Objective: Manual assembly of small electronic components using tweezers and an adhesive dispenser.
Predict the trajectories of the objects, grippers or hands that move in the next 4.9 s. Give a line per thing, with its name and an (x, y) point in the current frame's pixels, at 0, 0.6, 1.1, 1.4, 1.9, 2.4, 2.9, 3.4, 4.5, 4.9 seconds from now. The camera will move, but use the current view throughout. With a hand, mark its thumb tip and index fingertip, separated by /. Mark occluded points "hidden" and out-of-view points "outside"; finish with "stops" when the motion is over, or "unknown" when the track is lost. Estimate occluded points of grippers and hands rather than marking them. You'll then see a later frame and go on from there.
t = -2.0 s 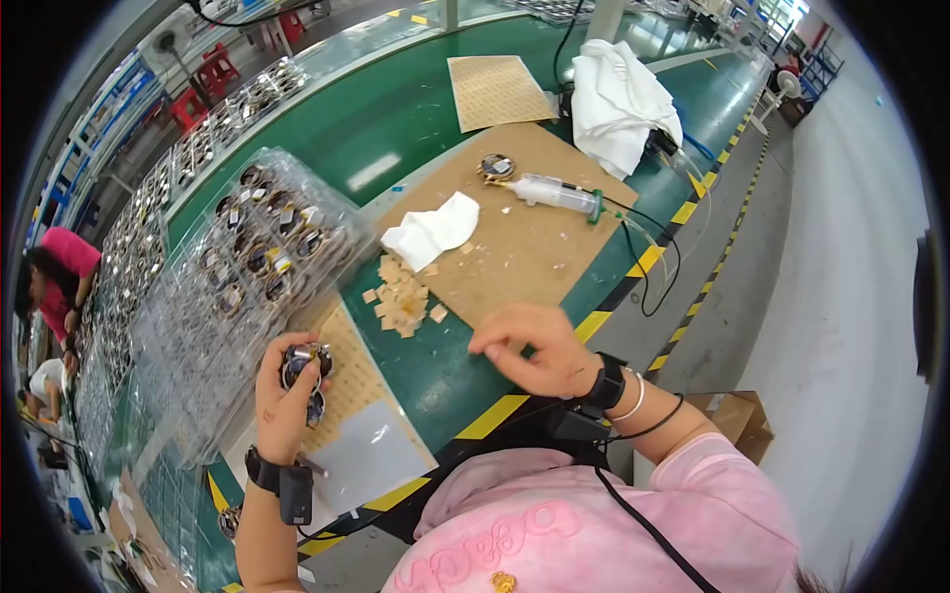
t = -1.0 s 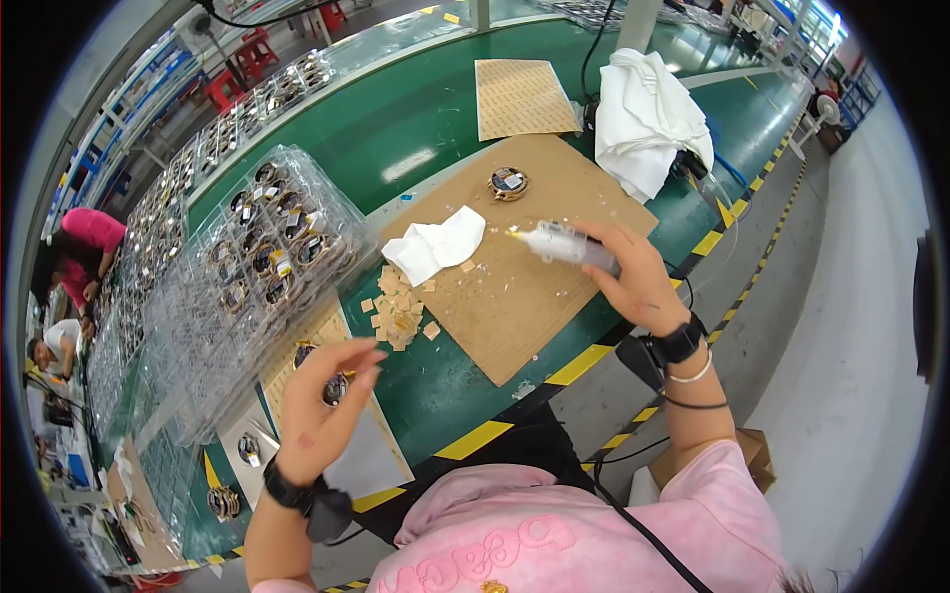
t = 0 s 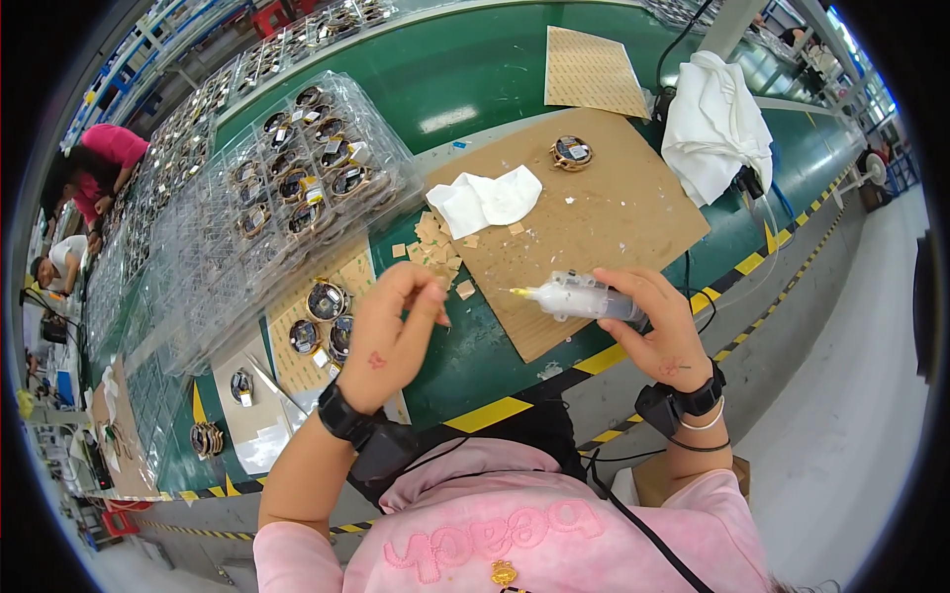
adhesive dispenser syringe: (586, 299) (583, 292) (579, 288) (542, 325) (563, 319) (601, 250) (590, 230) (595, 220) (437, 295) (430, 296)
gold watch case with electronics: (327, 301) (327, 301) (327, 301) (327, 301) (327, 301) (326, 303) (334, 304) (339, 328) (442, 354) (445, 356)
left hand: (442, 294)/(441, 298) (377, 270)/(374, 267) (374, 276)/(375, 267) (541, 338)/(536, 296) (560, 331)/(569, 302) (297, 313)/(326, 283) (308, 319)/(335, 290) (356, 347)/(338, 304) (460, 372)/(434, 318) (461, 376)/(439, 322)
right hand: (611, 326)/(603, 276) (607, 318)/(600, 270) (606, 316)/(602, 263) (584, 341)/(582, 290) (582, 320)/(555, 252) (618, 248)/(585, 189) (580, 237)/(562, 187) (583, 225)/(561, 177) (466, 361)/(453, 319) (461, 362)/(450, 322)

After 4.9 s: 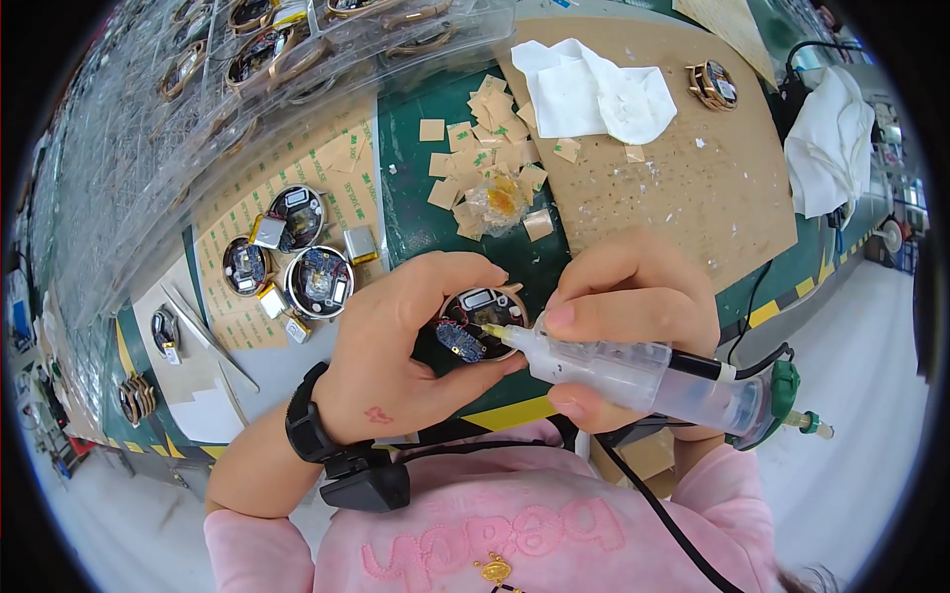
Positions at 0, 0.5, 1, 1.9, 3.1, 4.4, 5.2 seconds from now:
adhesive dispenser syringe: (656, 381) (657, 385) (759, 344) (816, 251) (805, 317) (647, 353) (736, 286)
gold watch case with electronics: (481, 323) (463, 325) (447, 326) (436, 302) (465, 292) (473, 309) (471, 318)
right hand: (546, 385)/(555, 324) (550, 395)/(559, 319) (670, 388)/(700, 269) (821, 221)/(814, 205) (795, 319)/(764, 232) (543, 358)/(552, 288) (684, 290)/(674, 202)

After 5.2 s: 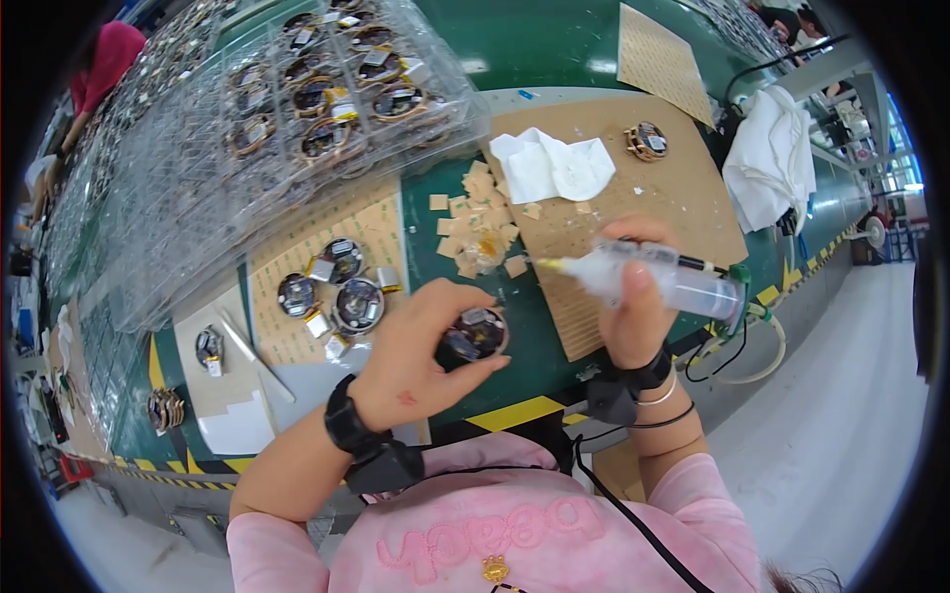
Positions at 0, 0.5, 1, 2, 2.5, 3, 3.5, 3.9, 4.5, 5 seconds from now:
adhesive dispenser syringe: (658, 279) (649, 273) (643, 277) (652, 282) (650, 302) (654, 302) (653, 312) (639, 339) (615, 370) (617, 363)
gold watch case with electronics: (475, 335) (497, 351) stops
silver watch case with electronics: (358, 305) (358, 305) (369, 314) (428, 322) (452, 342) (436, 333) (445, 354) (463, 377) (460, 394) (425, 397)
left hand: (494, 363)/(492, 303) (378, 343)/(390, 282) (360, 341)/(393, 290) (458, 338)/(444, 287) (450, 385)/(435, 352) (431, 380)/(419, 327) (437, 376)/(431, 319) (459, 424)/(465, 340) (442, 441)/(466, 355) (410, 447)/(432, 351)
right hand: (615, 285)/(608, 233) (616, 260)/(608, 221) (599, 267)/(595, 227) (631, 277)/(612, 227) (639, 312)/(607, 255) (634, 304)/(606, 246) (632, 323)/(604, 259) (626, 386)/(587, 316) (549, 411)/(534, 358) (533, 403)/(530, 365)

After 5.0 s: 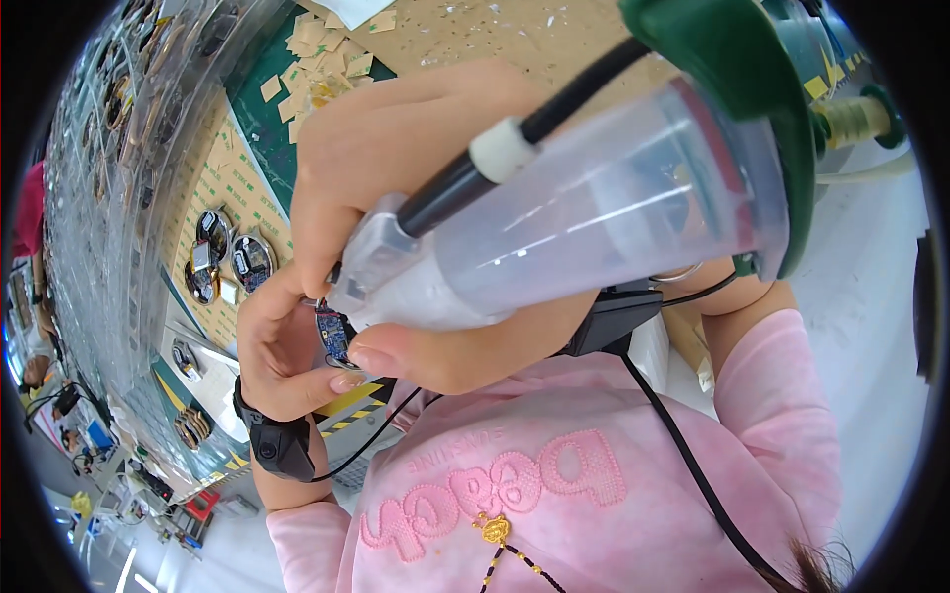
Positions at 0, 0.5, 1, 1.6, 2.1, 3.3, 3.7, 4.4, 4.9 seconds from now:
adhesive dispenser syringe: (564, 215) (551, 221) (542, 220) (550, 212) (546, 208) (602, 68) (662, 11) outside outside
silver watch case with electronics: (337, 335) (329, 331) (329, 333) (331, 327) hidden (395, 268) (418, 231) stops
right hand: (395, 346)/(346, 289) (396, 320)/(380, 267) (410, 318)/(390, 277) (453, 280)/(431, 237) (471, 283)/(419, 240) (486, 98)/(422, 24) outside outside outside

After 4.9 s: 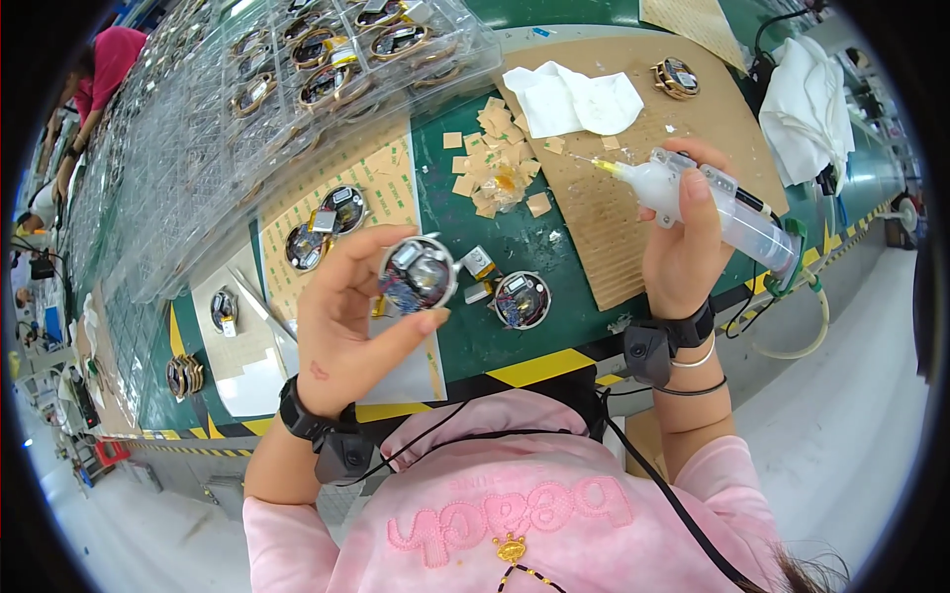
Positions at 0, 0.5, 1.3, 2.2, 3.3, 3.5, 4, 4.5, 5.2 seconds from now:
adhesive dispenser syringe: (712, 208) (648, 255) (612, 295) (618, 299) (712, 229) (708, 228) (707, 236) (704, 238) (620, 302)
silver watch case with electronics: (417, 276) (467, 280) (469, 298) (471, 293) (468, 297) (508, 314) (524, 302) stops
silver watch case with battery: (343, 209) (343, 209) (343, 209) (343, 209) (343, 209) (343, 209) (343, 209) (344, 211) (472, 293)
left hand: (433, 309)/(395, 223) (482, 327)/(464, 237) (467, 349)/(465, 260) (470, 347)/(470, 256) (468, 350)/(461, 262) (498, 350)/(503, 275) (410, 282)/(386, 212) (358, 246)/(332, 195) (478, 333)/(460, 251)
right hand: (692, 174)/(675, 141) (609, 267)/(597, 202) (527, 324)/(520, 262) (529, 319)/(527, 263) (718, 227)/(671, 158) (716, 220)/(669, 157) (724, 231)/(670, 163) (710, 232)/(663, 166) (538, 332)/(531, 268)

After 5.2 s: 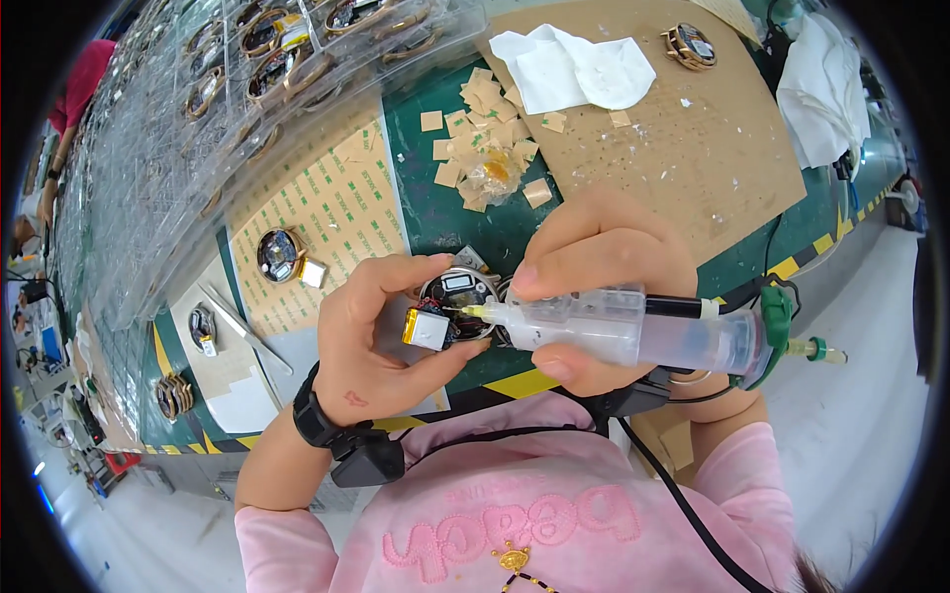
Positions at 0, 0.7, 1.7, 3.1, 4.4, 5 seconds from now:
adhesive dispenser syringe: (638, 329) (620, 331) (654, 317) (726, 248) (687, 288) (616, 336)
silver watch case with battery: (460, 304) (460, 306) (455, 302) (522, 313) (522, 313) hidden
gold watch case with battery: (279, 254) (279, 254) (279, 254) (278, 261) (414, 304) (447, 327)
left hand: (471, 345)/(443, 257) (478, 351)/(449, 263) (474, 345)/(444, 259) (297, 272)/(260, 230) (457, 352)/(448, 257) (459, 355)/(488, 273)
right hand: (538, 364)/(529, 287) (526, 361)/(519, 287) (564, 357)/(556, 255) (713, 241)/(682, 153) (648, 315)/(621, 216) (527, 372)/(507, 301)

